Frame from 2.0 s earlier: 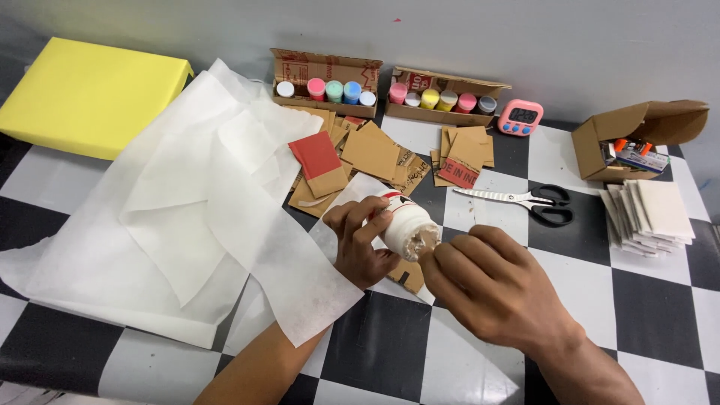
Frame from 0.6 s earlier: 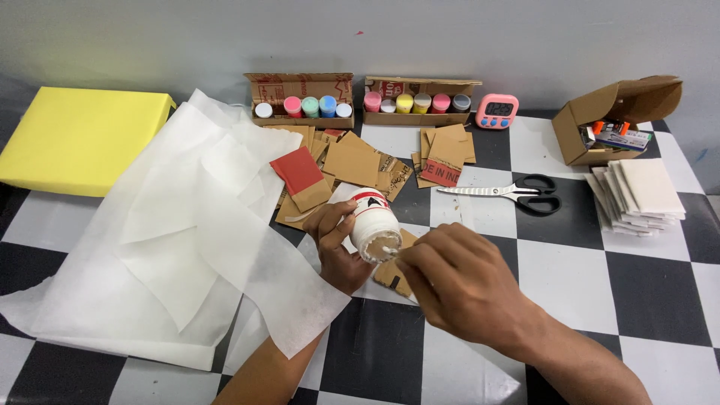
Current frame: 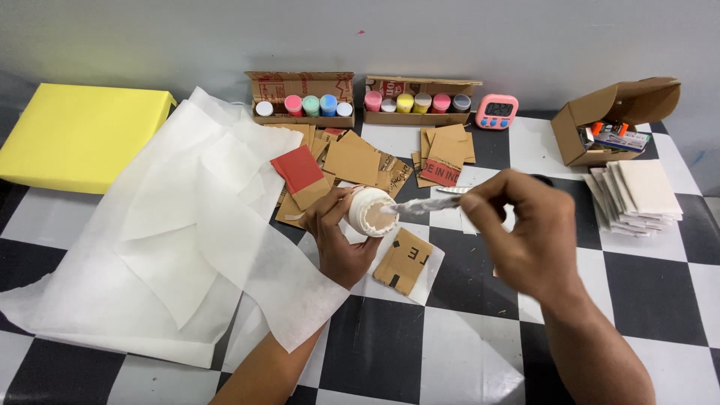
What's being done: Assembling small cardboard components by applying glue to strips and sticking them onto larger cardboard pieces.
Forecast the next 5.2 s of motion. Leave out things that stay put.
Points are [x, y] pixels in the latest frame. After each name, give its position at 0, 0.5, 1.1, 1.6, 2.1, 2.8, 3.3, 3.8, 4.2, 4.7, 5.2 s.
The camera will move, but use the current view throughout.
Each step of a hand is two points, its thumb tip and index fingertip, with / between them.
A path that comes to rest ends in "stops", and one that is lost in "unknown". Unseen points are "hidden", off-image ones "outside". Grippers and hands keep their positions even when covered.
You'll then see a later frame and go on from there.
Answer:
white glue jar: [369, 211] [372, 206] [354, 187] [377, 196] stops
glue-coated applicator stick: [425, 205] [437, 180] [458, 174] [458, 184] [469, 207] [470, 211] [446, 251] [448, 254] [444, 256] [440, 258] [445, 248]
small white paper square: [428, 277] [428, 277] [428, 277] [428, 277] [428, 273] [429, 263] [430, 262] [432, 255] [432, 251] [431, 249] [430, 270]
left hand: [383, 214]/[349, 199] [397, 223]/[355, 188] [370, 203]/[333, 165] [392, 219]/[346, 167] [402, 261]/[407, 261] [401, 255]/[404, 252] [400, 261]/[405, 251] stops
right hand: [466, 195]/[467, 205] [490, 161]/[482, 173] [508, 150]/[514, 164] [504, 158]/[502, 162] [514, 177]/[508, 190] [513, 183]/[505, 185] [481, 235]/[471, 232] [476, 240]/[471, 231] [466, 241]/[461, 235] [464, 244]/[458, 238] [472, 239]/[468, 232]

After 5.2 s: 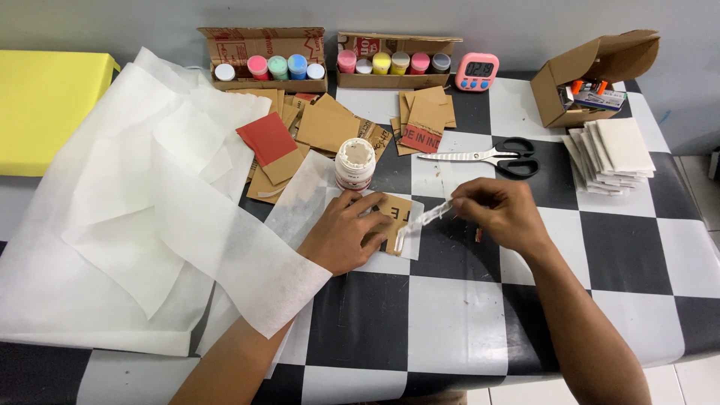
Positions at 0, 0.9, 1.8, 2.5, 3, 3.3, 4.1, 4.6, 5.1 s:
glue-coated applicator stick: [429, 216] [432, 217] [435, 207] [440, 196] [441, 189] [441, 197] [430, 213] [438, 197] [438, 198]
right hand: [456, 205]/[451, 198] [459, 202]/[454, 195] [459, 194]/[455, 189] [474, 182]/[470, 178] [475, 178]/[469, 176] [472, 184]/[468, 180] [460, 201]/[455, 196] [466, 188]/[463, 185] [467, 192]/[464, 187]

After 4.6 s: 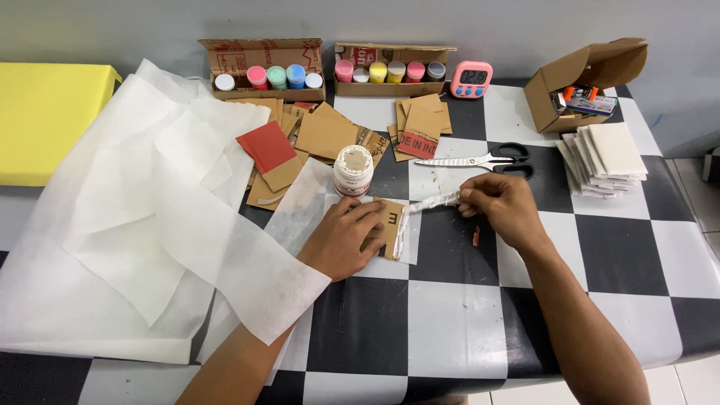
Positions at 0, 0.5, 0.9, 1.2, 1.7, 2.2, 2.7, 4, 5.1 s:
glue-coated applicator stick: [435, 202] [434, 203] [434, 209] [434, 208] [435, 208] [433, 210] [439, 205] [440, 198] [426, 239]
right hand: [462, 193]/[460, 190] [463, 197]/[461, 192] [464, 210]/[460, 203] [465, 211]/[461, 203] [468, 211]/[463, 205] [469, 214]/[464, 209] [472, 205]/[464, 199] [472, 194]/[467, 192] [454, 220]/[446, 224]

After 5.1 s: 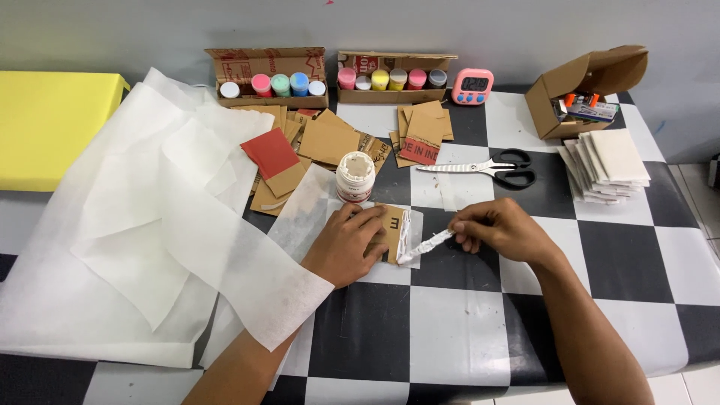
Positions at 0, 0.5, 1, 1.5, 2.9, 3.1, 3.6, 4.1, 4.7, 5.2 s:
glue-coated applicator stick: [429, 244] [433, 233] [438, 210] [438, 204] [364, 151] stops
small white paper square: [415, 235] [416, 249] [414, 242] [415, 242] [414, 241] [415, 241] [413, 243] [404, 247] [398, 250] [397, 245]
left hand: [386, 246]/[384, 227] [385, 247]/[381, 232] [385, 247]/[382, 232] [385, 247]/[382, 229] [368, 246]/[379, 239] [370, 246]/[378, 238] [371, 248]/[378, 237] [378, 250]/[385, 227] stops
right hand: [456, 226]/[448, 229] [459, 219]/[452, 222] [471, 201]/[462, 201] [468, 196]/[460, 196] [425, 213]/[424, 213] [423, 218]/[423, 216] [432, 237]/[419, 230] [409, 232]/[408, 237] [400, 237]/[400, 236] [392, 255]/[398, 234]

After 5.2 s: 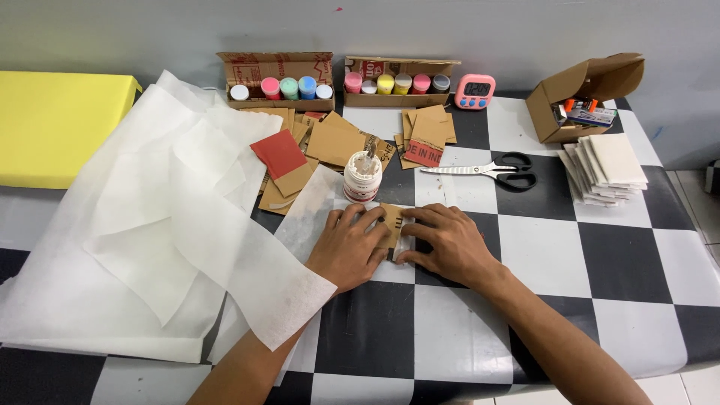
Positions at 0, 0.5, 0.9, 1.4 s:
left hand: [384, 251]/[386, 230] [384, 250]/[397, 236] [384, 251]/[394, 247] [393, 253]/[393, 246]

